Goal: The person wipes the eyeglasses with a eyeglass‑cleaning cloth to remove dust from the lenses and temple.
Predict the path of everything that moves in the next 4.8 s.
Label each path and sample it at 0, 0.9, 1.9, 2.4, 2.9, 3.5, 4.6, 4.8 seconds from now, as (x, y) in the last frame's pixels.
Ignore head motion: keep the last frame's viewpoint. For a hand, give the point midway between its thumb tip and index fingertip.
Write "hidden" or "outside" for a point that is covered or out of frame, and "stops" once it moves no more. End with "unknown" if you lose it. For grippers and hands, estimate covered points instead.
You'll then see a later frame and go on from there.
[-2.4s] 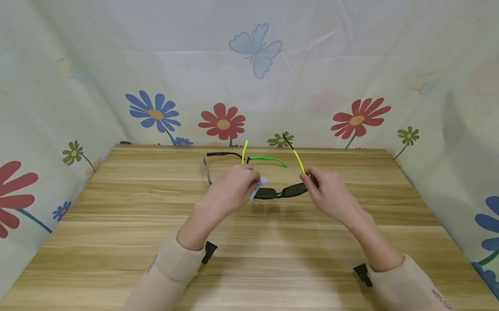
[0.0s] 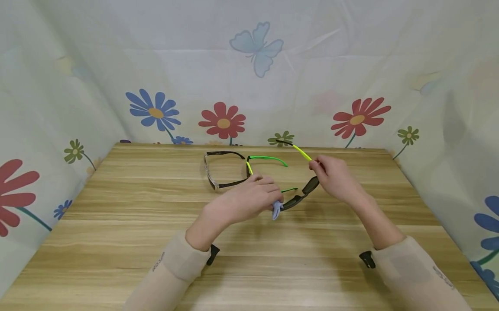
black sunglasses with neon yellow temples: (301, 194) (291, 180) (293, 186) (296, 189) (299, 189) (301, 190) (291, 193) (291, 195)
light blue cleaning cloth: (277, 209) (274, 200) (271, 210) (260, 209) (247, 204) (243, 197) (268, 216) (269, 218)
left hand: (281, 207) (276, 199) (274, 209) (265, 209) (254, 202) (250, 196) (272, 213) (272, 215)
right hand: (312, 167) (294, 184) (293, 194) (297, 197) (302, 196) (304, 197) (292, 199) (293, 200)

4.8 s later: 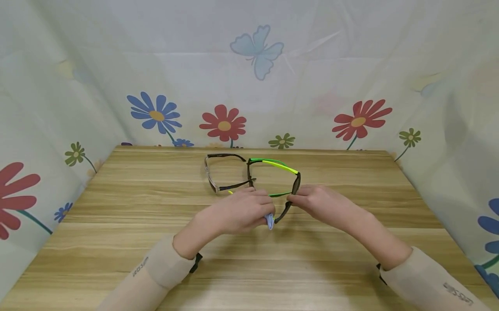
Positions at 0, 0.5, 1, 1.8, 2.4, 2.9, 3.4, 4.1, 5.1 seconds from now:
black sunglasses with neon yellow temples: (292, 197) (292, 197) (294, 199) (309, 203) (296, 212) (286, 218) (279, 221) (276, 221) (287, 215)
light blue cleaning cloth: (270, 220) (270, 223) (262, 222) (235, 206) (249, 188) (255, 189) (264, 192) (267, 193) (250, 188)
left hand: (273, 218) (273, 219) (266, 219) (241, 204) (254, 186) (259, 187) (269, 192) (270, 192) (255, 186)
right hand: (294, 202) (296, 200) (298, 203) (313, 205) (301, 213) (292, 219) (285, 222) (283, 221) (296, 214)

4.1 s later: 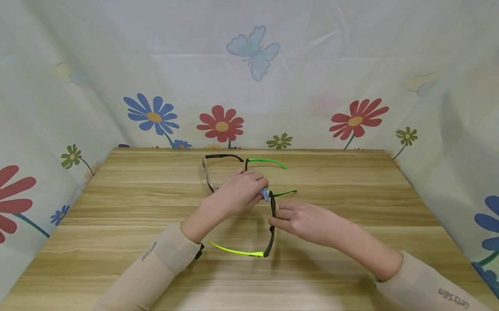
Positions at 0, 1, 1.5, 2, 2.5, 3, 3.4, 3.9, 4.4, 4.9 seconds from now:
black sunglasses with neon yellow temples: (274, 221) (285, 215) (300, 206) (294, 214) (285, 221) (280, 225) (277, 223) (280, 220) (289, 213) (305, 203)
light blue cleaning cloth: (265, 194) (248, 188) (232, 184) (245, 183) (256, 191) (267, 196) (269, 197) (262, 193) (251, 188) (235, 189)
left hand: (268, 192) (253, 186) (235, 184) (250, 182) (260, 190) (269, 195) (271, 195) (266, 193) (255, 188) (239, 189)
right hand: (281, 220) (293, 214) (306, 208) (300, 215) (292, 220) (286, 224) (285, 222) (289, 218) (297, 212) (313, 205)

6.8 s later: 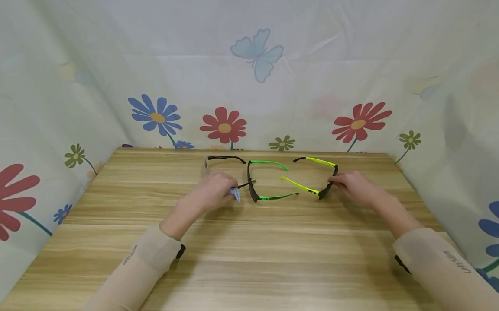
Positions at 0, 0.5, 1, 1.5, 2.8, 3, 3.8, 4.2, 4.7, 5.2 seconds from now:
mirrored sunglasses with green temples: (249, 179) (249, 179) (249, 179) (249, 179) (253, 176) (255, 175) (258, 165) (258, 168) (260, 169) (261, 171)
light blue cleaning cloth: (235, 194) (236, 194) (237, 196) (240, 197) (244, 193) (245, 192) (248, 174) (252, 175) (262, 174) (266, 173)
left hand: (239, 193) (241, 195) (242, 196) (245, 197) (251, 192) (251, 189) (253, 174) (258, 174) (268, 181) (273, 181)
right hand: (332, 183) (327, 175) (310, 179) (282, 195) (277, 194) (279, 193) (283, 188) (284, 184) (286, 183) (288, 182)

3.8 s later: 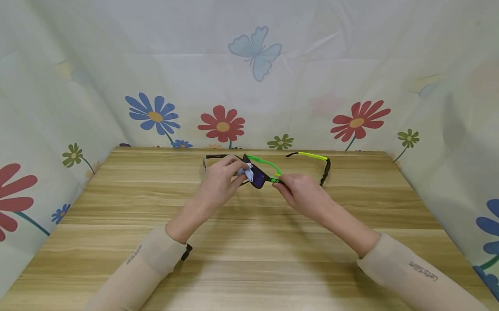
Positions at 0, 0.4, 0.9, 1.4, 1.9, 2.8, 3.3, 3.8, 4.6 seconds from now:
mirrored sunglasses with green temples: (250, 168) (250, 169) (251, 168) (253, 170) (259, 167) stops
light blue cleaning cloth: (246, 173) (249, 174) (260, 173) (264, 173) (255, 170) (262, 172) (270, 175) (265, 174) (251, 168)
left hand: (251, 173) (256, 173) (266, 180) (270, 181) (261, 177) (267, 179) (274, 184) (269, 181) (255, 174)
right hand: (282, 187) (282, 183) (284, 182) (286, 181) (291, 178) (290, 179) (289, 181) (293, 179) (298, 177)

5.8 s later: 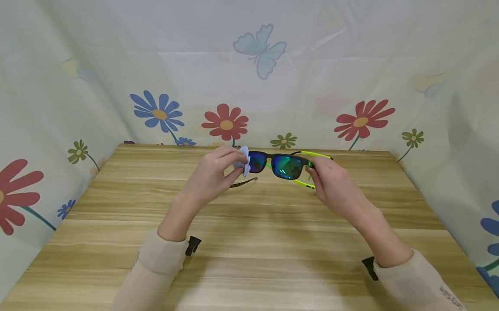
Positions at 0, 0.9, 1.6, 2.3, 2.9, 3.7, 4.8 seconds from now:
mirrored sunglasses with green temples: (270, 161) (264, 164) (271, 162) (265, 166) (265, 168) (262, 173) (261, 186)
light blue cleaning cloth: (244, 161) (252, 164) (246, 164) (251, 164) (252, 166) (252, 165) (256, 184)
left hand: (250, 167) (258, 171) (253, 170) (256, 171) (257, 173) (256, 170) (265, 182)
right hand: (308, 170) (305, 174) (311, 174) (304, 176) (304, 178) (301, 181) (297, 187)

